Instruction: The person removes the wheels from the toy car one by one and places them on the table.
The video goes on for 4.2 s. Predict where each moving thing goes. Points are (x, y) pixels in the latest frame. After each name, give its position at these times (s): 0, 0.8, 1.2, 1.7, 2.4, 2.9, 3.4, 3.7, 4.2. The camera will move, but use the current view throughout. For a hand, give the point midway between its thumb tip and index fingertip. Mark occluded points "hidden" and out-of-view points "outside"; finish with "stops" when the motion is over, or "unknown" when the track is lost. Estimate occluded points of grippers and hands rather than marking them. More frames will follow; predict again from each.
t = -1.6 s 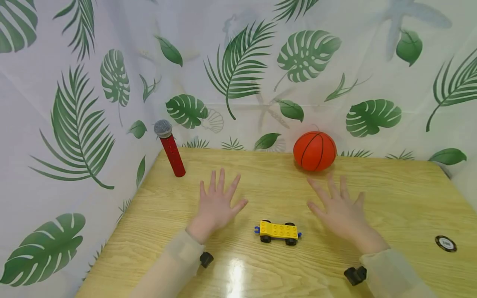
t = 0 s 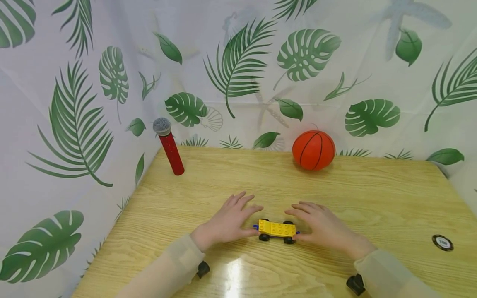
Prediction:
yellow and blue toy car: (277, 229) (277, 229) (277, 224) (276, 218) (277, 212) (276, 206) (273, 205) (273, 205) (272, 201)
black toy wheel: (265, 219) (265, 219) (265, 214) (265, 208) (266, 199) (267, 191) (266, 189) (267, 188) (268, 185)
black toy wheel: (288, 223) (289, 222) (288, 217) (288, 211) (289, 205) (291, 202) (290, 204) stops
left hand: (267, 214) (267, 218) (267, 214) (267, 209) (268, 201) (267, 194) (263, 189) (264, 190) (265, 185)
right hand: (292, 219) (292, 223) (292, 218) (292, 212) (294, 206) (295, 203) (292, 201) (291, 202) (288, 200)

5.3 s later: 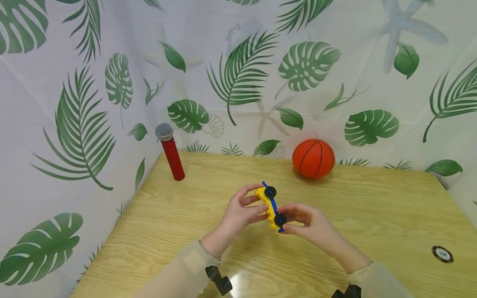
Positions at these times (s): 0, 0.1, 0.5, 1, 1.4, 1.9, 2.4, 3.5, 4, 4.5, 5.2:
yellow and blue toy car: (271, 208) (271, 209) (272, 211) (273, 215) (275, 218) (278, 223) (280, 226) (278, 226) stops
black toy wheel: (271, 192) (271, 193) (274, 196) (276, 199) (279, 202) (282, 206) (285, 210) (286, 212) stops
black toy wheel: (280, 219) (280, 222) (280, 225) (281, 230) (282, 233) (286, 239) (287, 242) (284, 243) stops
left hand: (271, 192) (272, 193) (273, 194) (275, 196) (277, 198) (280, 203) (283, 205) stops
right hand: (283, 212) (284, 211) (289, 205) (289, 201) (288, 198) (288, 201) (289, 205) (288, 207) stops

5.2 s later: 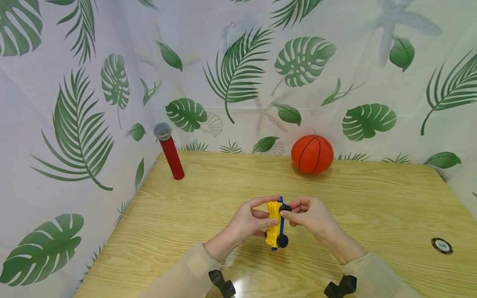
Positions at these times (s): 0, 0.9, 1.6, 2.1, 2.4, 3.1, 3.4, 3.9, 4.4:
yellow and blue toy car: (275, 224) (274, 224) (272, 223) (271, 220) (269, 219) stops
black toy wheel: (285, 210) (285, 211) (287, 207) (287, 203) (287, 201) (292, 200) (294, 199) (300, 199) (304, 199)
left hand: (283, 204) (283, 204) (278, 203) (276, 201) (275, 200) stops
right hand: (287, 206) (288, 207) (287, 199) (288, 198) (290, 197) (293, 194) (295, 194) (302, 194) (306, 194)

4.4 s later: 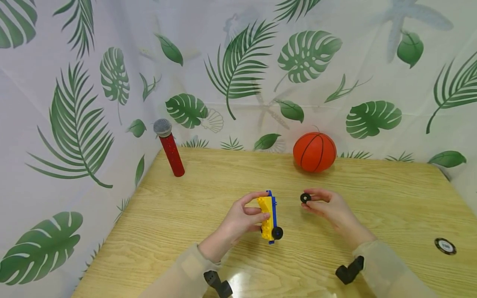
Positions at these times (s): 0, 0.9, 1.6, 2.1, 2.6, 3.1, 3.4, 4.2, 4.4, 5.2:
yellow and blue toy car: (268, 218) (268, 218) (267, 218) (267, 218) (267, 218) (265, 214) (264, 211) (264, 206) stops
black toy wheel: (306, 198) (304, 201) (303, 204) (303, 206) (301, 206) (301, 206) (301, 206) hidden hidden hidden
black toy wheel: (277, 233) (277, 234) (276, 234) (276, 233) (277, 233) (275, 229) (274, 225) (276, 220) stops
left hand: (274, 199) (273, 199) (272, 199) (272, 199) (272, 198) (270, 196) (268, 193) stops
right hand: (308, 193) (306, 195) (304, 199) (304, 200) (305, 200) (305, 192) (303, 188) (290, 192) (286, 194) (280, 203)

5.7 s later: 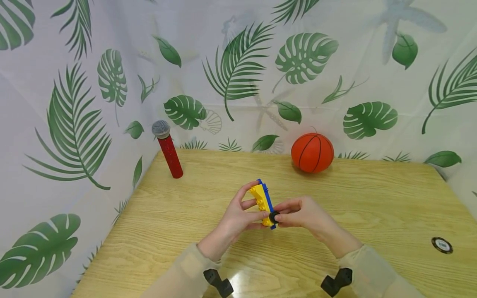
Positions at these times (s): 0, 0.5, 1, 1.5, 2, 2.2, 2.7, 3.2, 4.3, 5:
black toy wheel: (275, 218) (279, 218) (279, 218) (279, 218) (279, 217) (279, 217) (279, 218) (279, 217) (287, 207) (291, 204)
right hand: (278, 208) (279, 209) (280, 210) (280, 211) (281, 211) (282, 211) (282, 211) (283, 211) (289, 199) (292, 197)

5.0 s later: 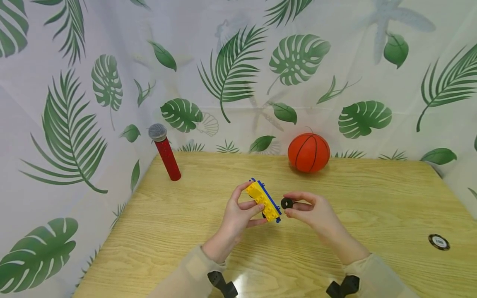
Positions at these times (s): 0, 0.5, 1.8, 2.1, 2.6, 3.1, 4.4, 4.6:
black toy wheel: (287, 204) (293, 201) (313, 197) (316, 197) (317, 200) (316, 203) (317, 206) (316, 207)
right hand: (289, 197) (294, 195) (311, 191) (314, 192) (316, 195) (316, 199) stops

